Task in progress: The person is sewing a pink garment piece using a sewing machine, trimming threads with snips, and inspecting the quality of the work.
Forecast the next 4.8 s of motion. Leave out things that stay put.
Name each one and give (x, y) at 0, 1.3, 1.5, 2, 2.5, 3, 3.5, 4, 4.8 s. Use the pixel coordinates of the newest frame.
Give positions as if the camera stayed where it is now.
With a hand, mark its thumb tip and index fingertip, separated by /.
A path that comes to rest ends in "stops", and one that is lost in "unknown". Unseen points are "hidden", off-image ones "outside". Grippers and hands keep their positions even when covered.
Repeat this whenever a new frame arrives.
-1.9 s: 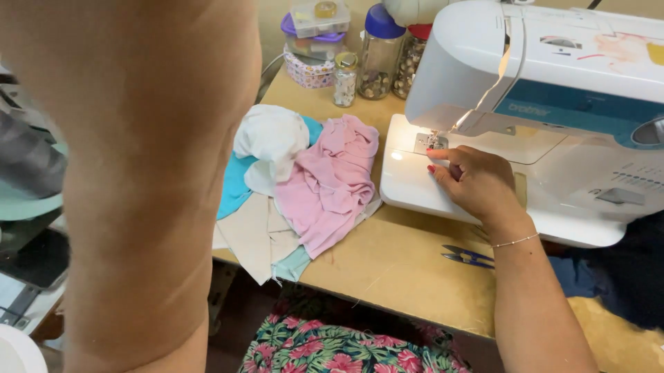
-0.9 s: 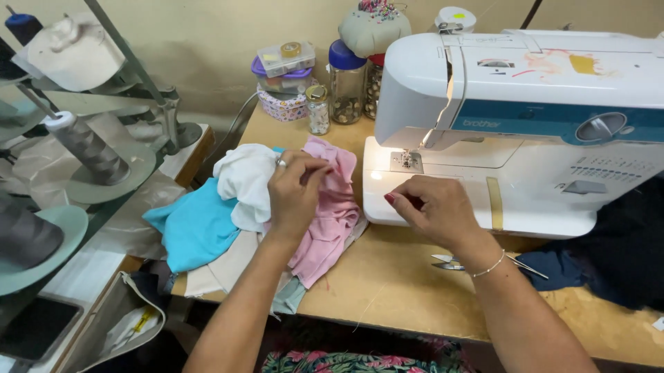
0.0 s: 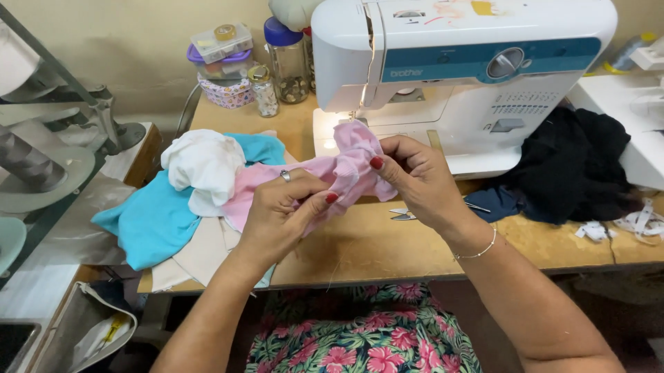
pink garment piece: (324, 183) (339, 226) (319, 215) (314, 203) (304, 196) (311, 184) (316, 181) (320, 169) (317, 166)
left hand: (333, 193)/(337, 197) (321, 194)/(334, 190) (306, 165)/(313, 177) (340, 142)/(325, 131) (349, 167)/(334, 148) (366, 156)/(324, 110) (371, 143)/(339, 103) (369, 134)/(353, 112) (366, 129)/(345, 102)
right hand: (372, 156)/(366, 158) (370, 198)/(364, 198) (361, 195)/(355, 194) (358, 187)/(345, 168) (359, 192)/(350, 169) (371, 165)/(362, 149) (369, 142)/(369, 137) (395, 124)/(400, 135) (404, 156)/(406, 162)

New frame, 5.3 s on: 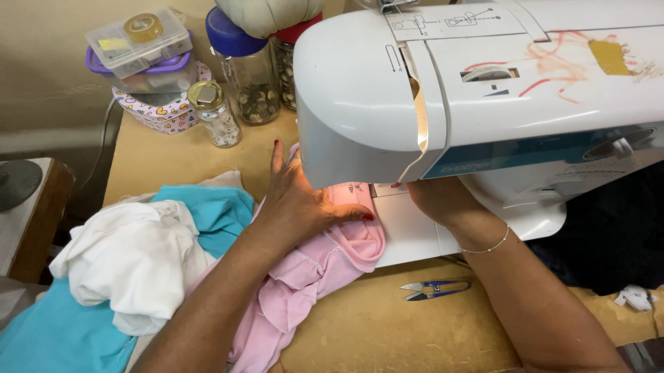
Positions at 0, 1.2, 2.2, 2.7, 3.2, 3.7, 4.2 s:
pink garment piece: (309, 267) (313, 267) (309, 269) (306, 273) (306, 270) (315, 261) (317, 256)
left hand: (382, 215)/(344, 164) (373, 212)/(315, 129) (374, 213)/(321, 137) (370, 216)/(317, 139) (368, 214)/(324, 139) (361, 222)/(350, 182) (334, 207)/(356, 212)
right hand: (408, 199)/(408, 204) (398, 166)/(393, 174) unknown

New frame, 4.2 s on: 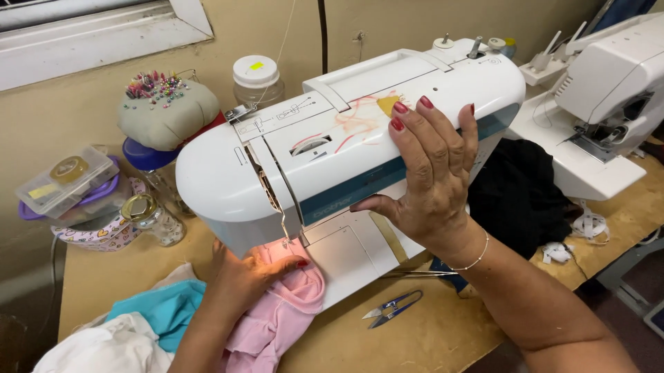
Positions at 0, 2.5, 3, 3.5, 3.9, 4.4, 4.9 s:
pink garment piece: (275, 309) (261, 331) (260, 327) (264, 324) (273, 315) (271, 315) (263, 325)
left hand: (279, 258)/(299, 257) (302, 258)/(250, 219) (304, 258)/(261, 231) (304, 259)/(266, 218) (274, 264)/(299, 257) (296, 268)/(276, 259) (304, 261)/(255, 225)

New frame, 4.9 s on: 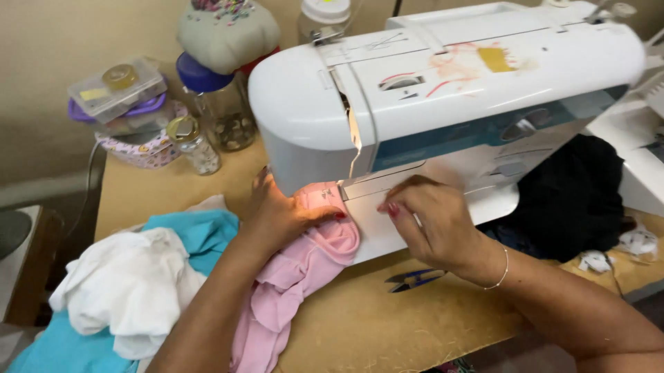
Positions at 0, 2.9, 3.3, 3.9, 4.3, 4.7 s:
pink garment piece: (293, 267) (285, 273) (286, 274) (284, 276) (283, 274) (276, 278)

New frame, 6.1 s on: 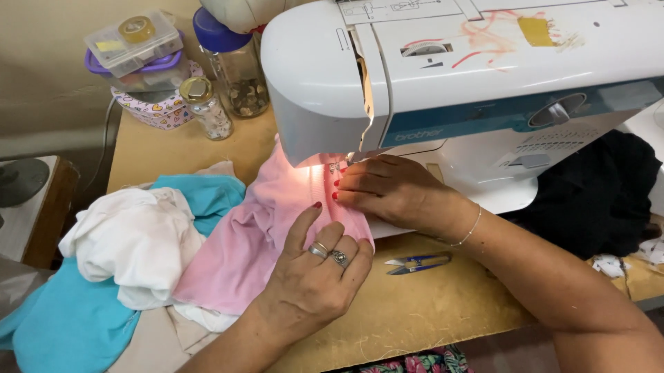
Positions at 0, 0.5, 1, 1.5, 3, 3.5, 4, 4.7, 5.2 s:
pink garment piece: (272, 228) (269, 217) (272, 211) (271, 212) (280, 218) (276, 221) (279, 220) (273, 223) (286, 227)
left hand: (352, 243)/(361, 243) (361, 264)/(338, 183) (354, 272)/(336, 175) (352, 266)/(341, 164) (358, 267)/(348, 169) (352, 270)/(340, 180) (337, 257)/(343, 171) (339, 248)/(314, 192) (323, 213)/(313, 211)
right hand: (351, 195)/(343, 199) (358, 218)/(353, 211) (362, 218)/(356, 211) (360, 215)/(352, 204) (364, 205)/(357, 194) (360, 206)/(356, 197) (356, 207)/(348, 193) (356, 209)/(347, 195) (367, 192)/(347, 190)

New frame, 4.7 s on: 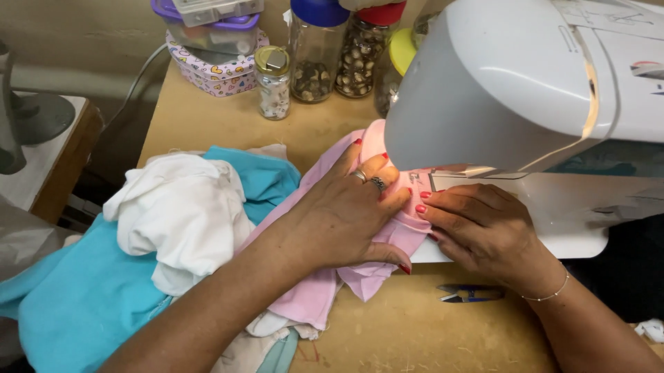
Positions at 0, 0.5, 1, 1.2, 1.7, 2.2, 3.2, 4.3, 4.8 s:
pink garment piece: (334, 228) (354, 236) (366, 237) (359, 236) (356, 233) (359, 235) (355, 237) (352, 227) (352, 230)
left hand: (412, 271)/(387, 203) (406, 230)/(394, 226) (445, 303)/(441, 220) (422, 293)/(428, 204) (412, 304)/(434, 206) (411, 297)/(433, 200) (402, 230)/(406, 224) (415, 227)/(416, 236) (421, 264)/(433, 207)
right hand: (433, 231)/(425, 213) (440, 213)/(421, 207) (454, 246)/(450, 240) (458, 251)/(450, 240) (451, 246)/(445, 236) (454, 238)/(447, 231) (444, 227)/(439, 223) (431, 212)/(421, 216) (464, 241)/(451, 238)

